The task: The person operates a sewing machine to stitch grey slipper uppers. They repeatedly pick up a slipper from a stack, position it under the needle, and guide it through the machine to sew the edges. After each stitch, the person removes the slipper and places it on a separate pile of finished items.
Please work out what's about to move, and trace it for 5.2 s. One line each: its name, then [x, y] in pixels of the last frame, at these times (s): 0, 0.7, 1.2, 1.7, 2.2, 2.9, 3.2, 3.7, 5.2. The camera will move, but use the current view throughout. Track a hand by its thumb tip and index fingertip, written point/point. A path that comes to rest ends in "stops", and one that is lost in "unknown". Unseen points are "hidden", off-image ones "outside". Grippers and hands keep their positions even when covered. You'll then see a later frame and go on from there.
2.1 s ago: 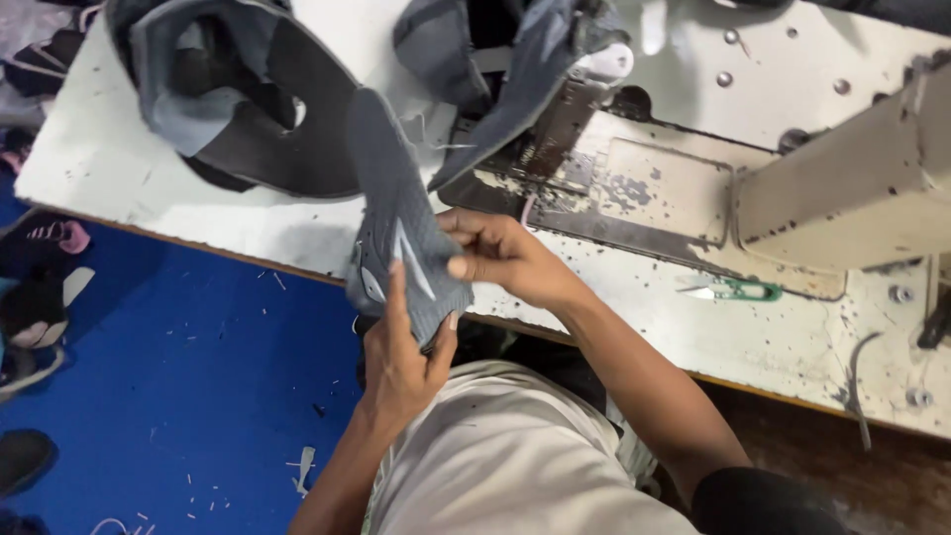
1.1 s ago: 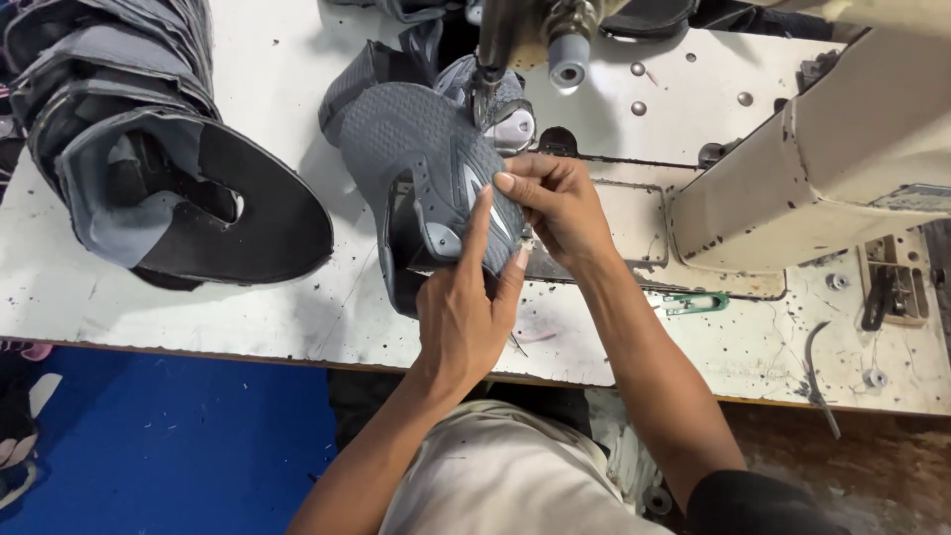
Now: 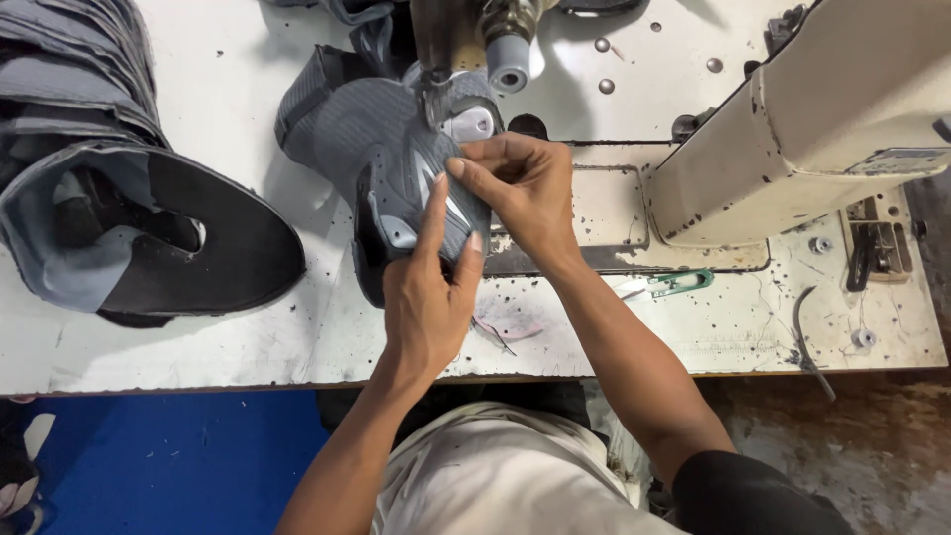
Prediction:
grey slipper upper: [404, 178] [390, 178] [379, 171] [384, 148] [382, 153] [382, 103] [378, 112] [383, 122] [368, 131]
left hand: [476, 240]/[437, 173] [396, 166]/[402, 109] [382, 101]/[395, 63] [341, 153]/[305, 78] [383, 157]/[344, 96] [384, 138]/[306, 64] [396, 132]/[376, 123] [389, 67]/[369, 32] [305, 9]/outside
right hand: [456, 163]/[463, 153] [418, 275]/[412, 267] [419, 216]/[425, 236] [423, 167]/[430, 204] [423, 222]/[419, 213] [427, 177]/[433, 185] [434, 169]/[439, 181] [877, 171]/[884, 162] [496, 150]/[490, 119]

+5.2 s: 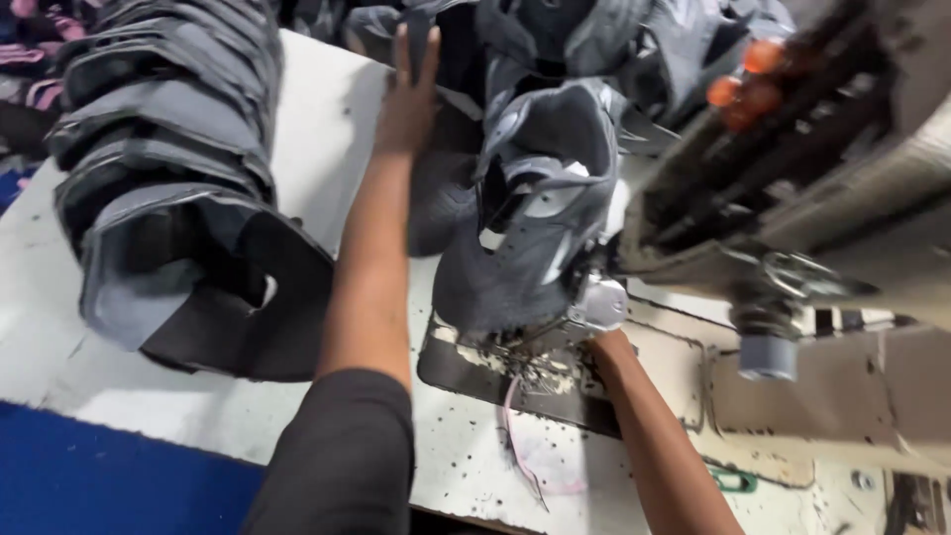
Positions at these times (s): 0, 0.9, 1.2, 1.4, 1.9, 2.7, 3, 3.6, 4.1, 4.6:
grey slipper upper: [208, 285] [212, 310] [115, 344] [234, 466] [287, 493] [487, 356] [485, 335] [508, 330] [489, 368] [486, 365]
left hand: [439, 105]/[429, 26] [127, 252]/[119, 209] [15, 398]/[34, 369] [268, 528]/[278, 533] outside [600, 452]/[591, 390] [580, 427]/[566, 353] [535, 392]/[542, 309] [524, 341]/[538, 271] [525, 305]/[536, 245]
right hand: [554, 267]/[558, 240] [571, 255]/[572, 236] [452, 492]/[449, 474] [359, 420]/[317, 403] outside [579, 361]/[578, 341] [580, 351]/[580, 331] [570, 401]/[591, 352] [517, 444]/[499, 423] [537, 421]/[518, 409]

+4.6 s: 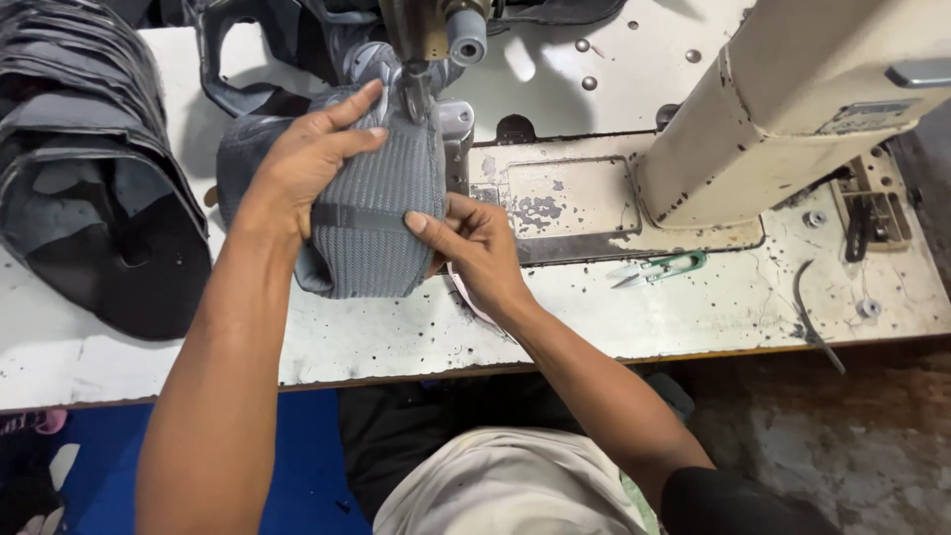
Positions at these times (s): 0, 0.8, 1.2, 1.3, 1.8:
grey slipper upper: [371, 201] [378, 189] [381, 193] [383, 194] [390, 187]
right hand: [417, 220]/[411, 226] [449, 76]/[440, 105] [436, 82]/[439, 99] [443, 76]/[434, 92] [432, 80]/[411, 70]

